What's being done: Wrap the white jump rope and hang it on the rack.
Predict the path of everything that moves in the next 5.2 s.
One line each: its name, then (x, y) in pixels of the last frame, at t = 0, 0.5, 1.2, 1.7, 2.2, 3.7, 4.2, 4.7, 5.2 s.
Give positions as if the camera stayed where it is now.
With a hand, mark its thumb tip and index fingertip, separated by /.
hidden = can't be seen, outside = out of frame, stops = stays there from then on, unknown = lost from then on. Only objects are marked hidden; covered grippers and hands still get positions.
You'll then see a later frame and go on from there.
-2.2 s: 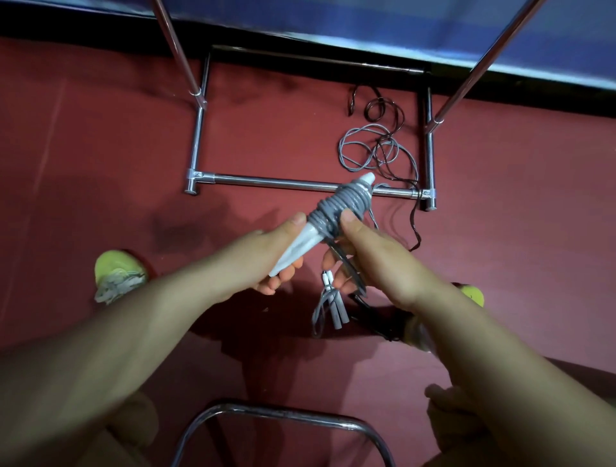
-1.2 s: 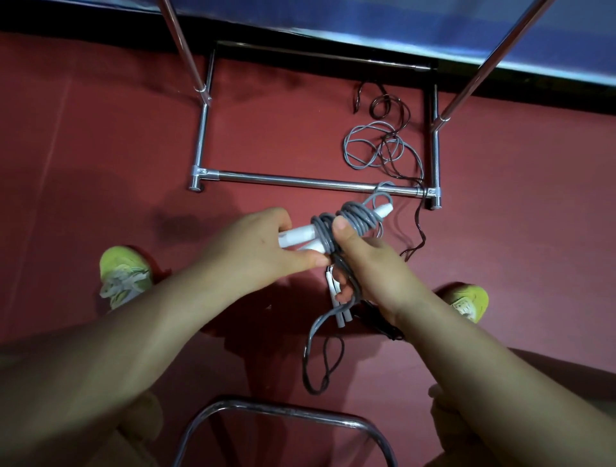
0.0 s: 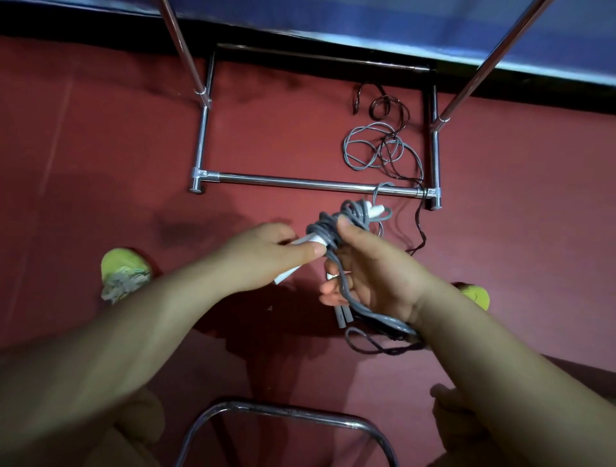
gray jump rope with white handles: (331, 232) (330, 232) (325, 227) (314, 225) (319, 241) (308, 225) (303, 238) (310, 248) (300, 250)
left hand: (331, 244)/(296, 261) (331, 261)/(297, 254) (319, 204)/(319, 270) (302, 205)/(299, 258) (322, 260)/(285, 248) (311, 204)/(302, 239) (324, 261)/(303, 231) (315, 252)/(325, 235) (320, 259)/(322, 238)
right hand: (333, 221)/(307, 249) (334, 235)/(327, 247) (332, 226)/(328, 268) (327, 230)/(335, 282) (331, 224)/(338, 269) (329, 231)/(344, 260) (326, 230)/(331, 260) (331, 226)/(333, 261) (329, 228)/(334, 264)

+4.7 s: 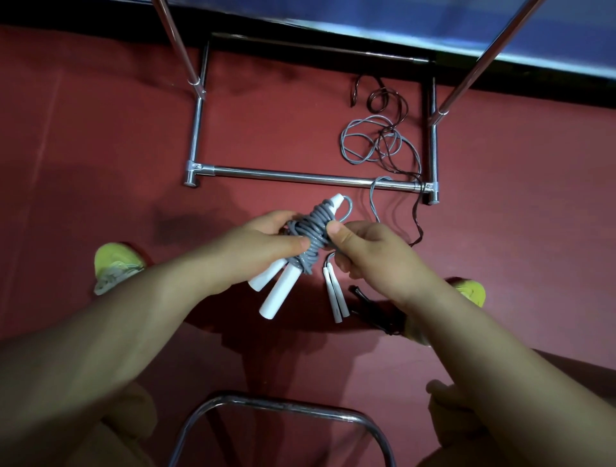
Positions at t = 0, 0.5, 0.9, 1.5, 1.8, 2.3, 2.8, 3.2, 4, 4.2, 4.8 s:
gray jump rope with white handles: (304, 243) (294, 245) (293, 248) (299, 248) (295, 239) (288, 257) (288, 264) (279, 255) (284, 252) (282, 252) (284, 271)
left hand: (309, 247)/(319, 229) (314, 254)/(317, 233) (314, 258)/(314, 237) (323, 254)/(320, 236) (323, 260)/(312, 231) (319, 242)/(314, 229) (319, 261)/(313, 250) (315, 252)/(306, 233) (322, 257)/(309, 231) (322, 252)/(312, 231) (325, 259)/(320, 242)
right hand: (325, 220)/(328, 256) (323, 222)/(328, 259) (321, 227)/(335, 268) (331, 221)/(347, 264) (323, 217)/(338, 270) (323, 220)/(317, 270) (325, 222)/(321, 266) (329, 228)/(329, 250) (354, 207)/(365, 217) (353, 204)/(359, 209) (330, 220)/(332, 210)

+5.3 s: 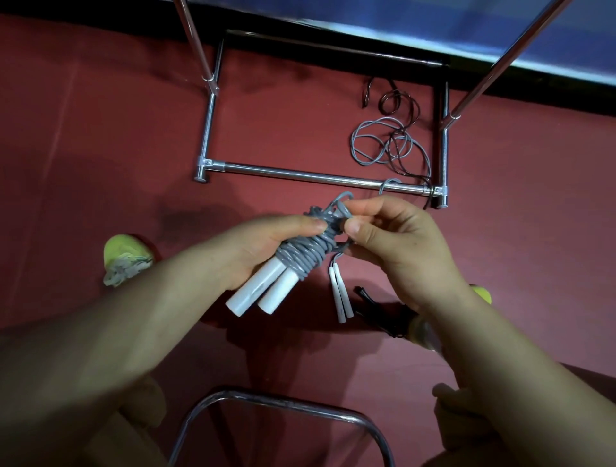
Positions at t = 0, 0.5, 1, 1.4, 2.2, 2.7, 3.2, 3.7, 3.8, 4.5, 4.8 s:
gray jump rope with white handles: (299, 256) (298, 250) (302, 255) (299, 263) (295, 275) (370, 364) hidden hidden hidden hidden hidden
left hand: (334, 239)/(331, 242) (330, 217)/(334, 225) (329, 227)/(326, 230) (331, 238)/(331, 243) (343, 263)/(336, 249) unknown
right hand: (345, 228)/(339, 215) (338, 229)/(339, 221) (340, 230)/(354, 226) (334, 241)/(352, 203) (331, 216)/(346, 229) unknown

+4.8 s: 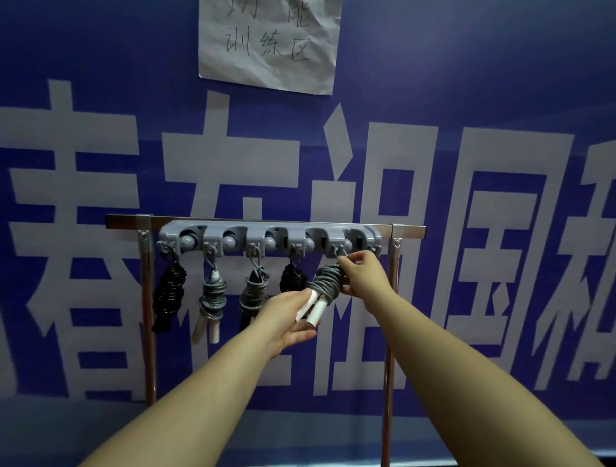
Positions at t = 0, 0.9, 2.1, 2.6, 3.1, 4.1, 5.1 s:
left hand: (312, 293)/(314, 298) outside outside outside outside outside outside
right hand: (338, 258)/(346, 256) outside outside outside outside outside outside

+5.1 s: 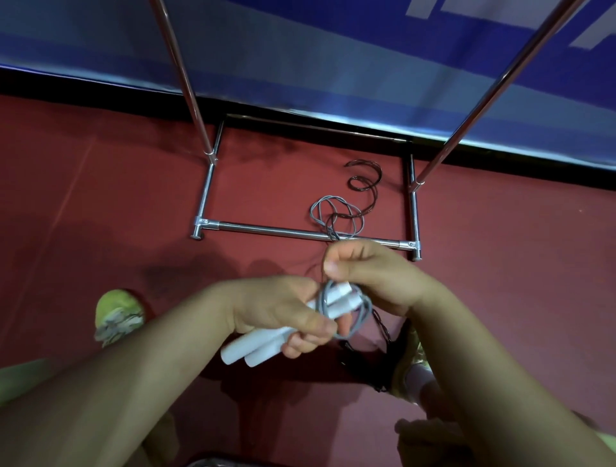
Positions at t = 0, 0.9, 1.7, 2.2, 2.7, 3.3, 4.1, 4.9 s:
gray jump rope with slim white handles: (298, 323) (286, 278) (285, 260) (302, 326) (277, 269) (299, 257) (303, 267) (309, 265)
left hand: (342, 345)/(342, 336) (320, 262)/(312, 273) (302, 247)/(292, 269) unknown
right hand: (316, 274)/(326, 282) (322, 243)/(346, 268) (329, 280)/(338, 287) (330, 289)/(336, 290) (305, 237)/(296, 253) (330, 225)/(342, 270) (329, 235)/(328, 265) (332, 231)/(332, 258)

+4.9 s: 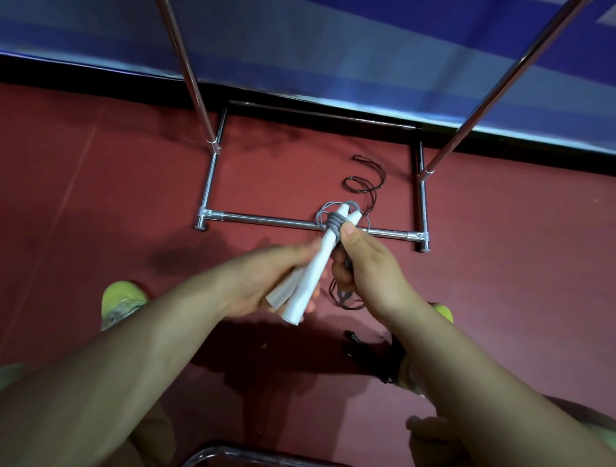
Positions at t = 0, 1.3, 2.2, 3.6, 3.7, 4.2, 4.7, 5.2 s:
left hand: (328, 243)/(328, 281) (320, 263)/(311, 280) (320, 282)/(321, 300) (322, 280)/(291, 275) (331, 288)/(309, 283) (318, 241)/(316, 295) (308, 251)/(285, 273) (321, 276)/(301, 274)
right hand: (342, 223)/(342, 251) (339, 264)/(356, 277) (382, 193)/(343, 230) (319, 240)/(312, 272) (318, 239)/(318, 274) (343, 231)/(349, 258) (329, 243)/(327, 249) (334, 246)/(338, 228)

